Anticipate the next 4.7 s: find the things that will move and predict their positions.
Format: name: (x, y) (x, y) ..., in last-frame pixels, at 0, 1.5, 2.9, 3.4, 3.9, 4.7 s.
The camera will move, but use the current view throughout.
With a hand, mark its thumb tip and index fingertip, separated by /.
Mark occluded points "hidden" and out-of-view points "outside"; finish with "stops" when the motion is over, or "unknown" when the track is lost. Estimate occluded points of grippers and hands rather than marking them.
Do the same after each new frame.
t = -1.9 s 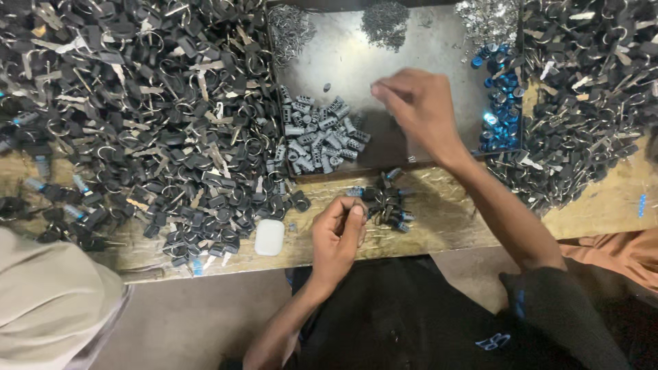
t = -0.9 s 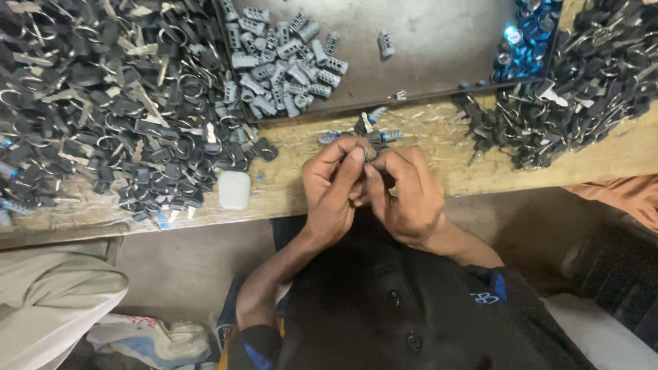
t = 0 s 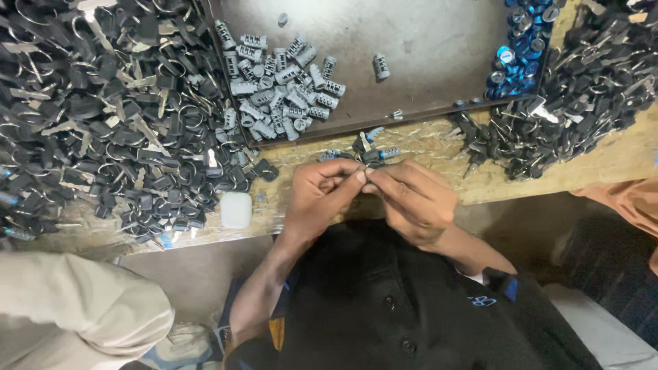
grey slotted lock cylinder: (380, 67) (406, 84) (384, 180) (384, 192) (361, 169) (380, 176)
round blue lock cap: hidden hidden hidden hidden outside (423, 83)
tiny metal lock shutter: (365, 170) (353, 158) (374, 173) hidden hidden hidden
left hand: (361, 179)/(368, 176) (348, 157)/(358, 167) (369, 173)/(367, 179) (375, 190)/(371, 183) (354, 171)/(351, 165) (379, 183)/(377, 179)
right hand: (371, 184)/(372, 170) (418, 102)/(419, 79) (386, 187)/(393, 172) (382, 193)/(391, 186) outside (432, 99)/(430, 80)

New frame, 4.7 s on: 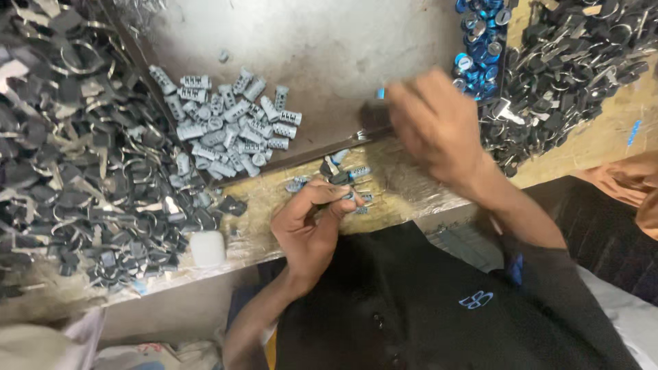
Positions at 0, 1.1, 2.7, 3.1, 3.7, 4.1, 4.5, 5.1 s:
bunch of black keys with blue-capped lock cylinders: (337, 179) (328, 188) (350, 177) (339, 178) stops
grey slotted lock cylinder: (347, 197) (286, 230) hidden hidden hidden hidden hidden hidden
round blue lock cap: (381, 94) (286, 225) hidden hidden hidden hidden hidden hidden
tiny metal lock shutter: hidden hidden hidden hidden hidden hidden (321, 180) (346, 193)
left hand: (350, 200)/(347, 197) (290, 225)/(290, 220) (344, 183)/(341, 176) (331, 185)/(311, 175) (327, 189)/(331, 180) (307, 187)/(309, 182) (318, 181)/(326, 182) (340, 195)/(339, 193)
right hand: (393, 108)/(387, 91) (369, 196)/(345, 191) (404, 140)/(382, 117) (424, 2)/outside (365, 97)/(358, 87) (314, 15)/(307, 7) (339, 164)/(339, 163) (355, 193)/(355, 189)

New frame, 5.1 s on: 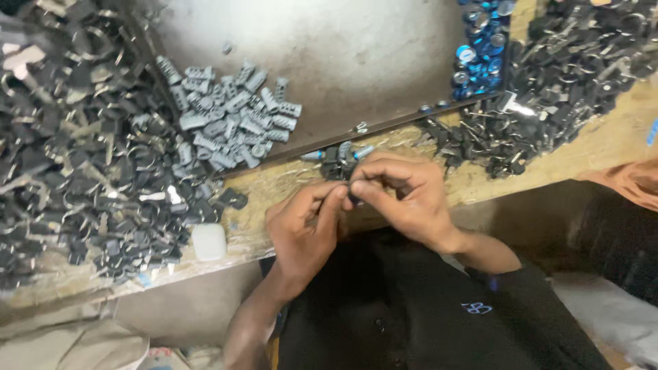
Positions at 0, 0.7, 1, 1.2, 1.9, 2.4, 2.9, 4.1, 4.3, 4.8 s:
grey slotted lock cylinder: (281, 88) (281, 88) (281, 88) (281, 88) (281, 88) (281, 88) (281, 88) (367, 188) (371, 194) (354, 197)
tiny metal lock shutter: (347, 188) hidden hidden hidden hidden (340, 195) (335, 196) (350, 187) (360, 188) (349, 187)
left hand: (341, 189)/(341, 187) (328, 187)/(332, 187) (315, 184)/(320, 183) (322, 180)/(326, 176) (335, 177)/(340, 179) (335, 196)/(345, 191) (326, 194)/(335, 189) (340, 190)/(352, 199) (352, 192)/(361, 200) (343, 193)/(339, 194)

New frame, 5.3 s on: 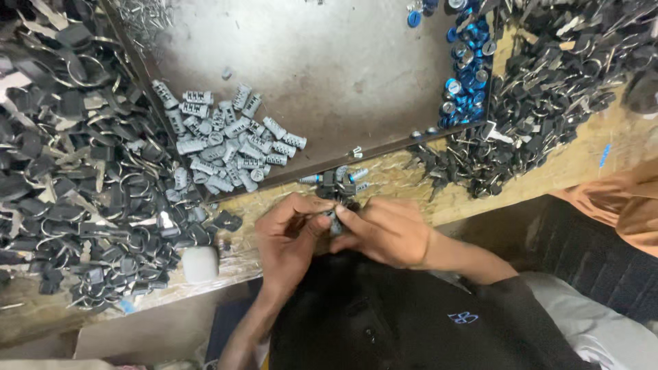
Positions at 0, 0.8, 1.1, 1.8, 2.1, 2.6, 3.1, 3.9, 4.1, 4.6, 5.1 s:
bunch of black keys with blue-capped lock cylinders: (337, 186) (337, 186) (337, 186) (337, 186) (337, 186) (328, 201) (341, 231) (353, 208) (347, 207) (345, 215) (351, 232)
grey slotted lock cylinder: (334, 223) (334, 214) (341, 227) (341, 264) (336, 238) (302, 218) (305, 243) (322, 226) hidden hidden hidden
round blue lock cap: (413, 18) (398, 57) (351, 225) (341, 232) (337, 235) (302, 214) (307, 242) (326, 226) (332, 226) (344, 238) hidden
left hand: (329, 213)/(328, 209) (333, 208)/(334, 201) (339, 223)/(338, 218) (347, 249)/(349, 243) (343, 236)/(344, 227) (307, 216)/(305, 206) (312, 242)/(316, 225) (330, 225)/(327, 217) (330, 235)/(333, 217) (335, 245)/(339, 226) (348, 252)/(338, 237)
right hand: (347, 226)/(344, 205) (400, 56)/(408, 45) (362, 223)/(363, 214) (343, 264)/(351, 247) (361, 247)/(357, 233) (352, 212)/(358, 199) (371, 240)/(371, 227) (369, 223)/(356, 214) (373, 223)/(360, 212) (370, 226)/(356, 222) (368, 239)/(362, 234)

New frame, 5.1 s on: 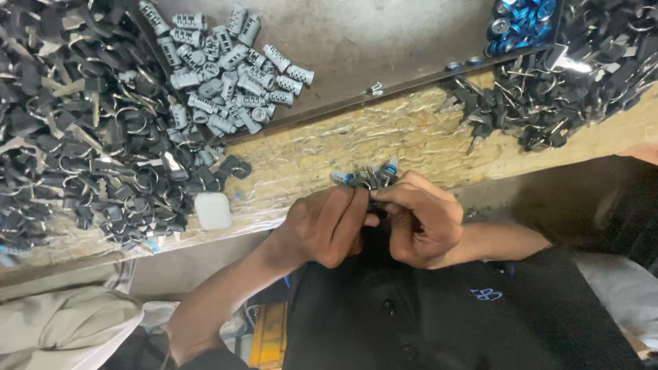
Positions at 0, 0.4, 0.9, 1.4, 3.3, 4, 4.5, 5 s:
bunch of black keys with blue-capped lock cylinders: (370, 183) (370, 154) (377, 176) (371, 148) stops
tiny metal lock shutter: hidden hidden hidden hidden hidden hidden (327, 144) (376, 176)
left hand: (368, 207)/(357, 190) (364, 194)/(369, 179) (390, 197)/(377, 150) (372, 149)/(358, 129) (329, 148)/(327, 146) (327, 155)/(328, 157) (325, 147)/(329, 150) (364, 172)/(358, 171)
right hand: (392, 193)/(384, 187) (387, 179)/(384, 173) (411, 167)/(398, 152) outside outside unknown

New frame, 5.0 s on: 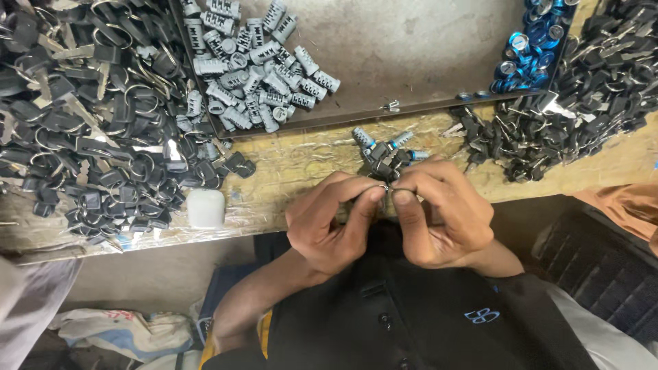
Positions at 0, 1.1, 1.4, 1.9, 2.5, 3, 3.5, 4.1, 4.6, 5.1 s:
grey slotted lock cylinder: (327, 81) (327, 81) (327, 81) (327, 81) (327, 81) (327, 81) (327, 81) (327, 81) (391, 65) (388, 184)
tiny metal lock shutter: (388, 189) hidden hidden hidden hidden (378, 184) (357, 167) (352, 163) (323, 163) (375, 176)
left hand: (377, 184)/(372, 182) (356, 164)/(361, 166) (363, 161)/(365, 164) (368, 166)/(370, 172) (360, 155)/(371, 161) (364, 184)/(374, 180) (357, 173)/(362, 169) (350, 172)/(354, 166) (322, 161)/(332, 166) (364, 177)/(374, 192)

